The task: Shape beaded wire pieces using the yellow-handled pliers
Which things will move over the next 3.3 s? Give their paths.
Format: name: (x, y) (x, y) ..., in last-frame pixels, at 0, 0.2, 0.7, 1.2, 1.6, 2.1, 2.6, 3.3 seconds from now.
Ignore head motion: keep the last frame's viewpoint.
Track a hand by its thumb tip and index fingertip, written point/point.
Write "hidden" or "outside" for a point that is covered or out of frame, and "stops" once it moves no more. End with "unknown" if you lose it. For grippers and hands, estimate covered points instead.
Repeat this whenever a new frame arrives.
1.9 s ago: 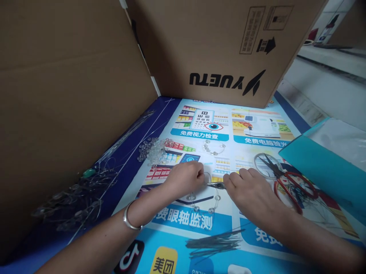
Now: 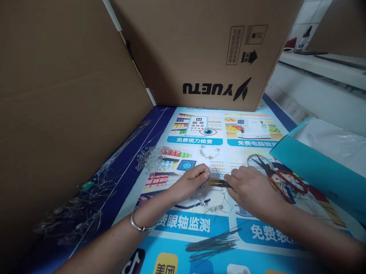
yellow-handled pliers: (222, 183) (223, 183) (224, 185) (226, 194) (222, 193) (224, 190) (227, 186) (226, 185)
right hand: (229, 185)/(229, 184) (231, 187)/(231, 186) (232, 187)/(233, 187) (226, 199)/(229, 202) (222, 198)/(229, 202) (224, 194)/(232, 201) (231, 189)/(235, 189) (234, 188)/(236, 189)

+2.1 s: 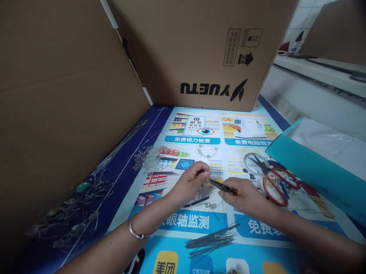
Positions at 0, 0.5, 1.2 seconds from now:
right hand: (222, 191)/(230, 197) (229, 186)/(233, 187) (232, 185)/(233, 186)

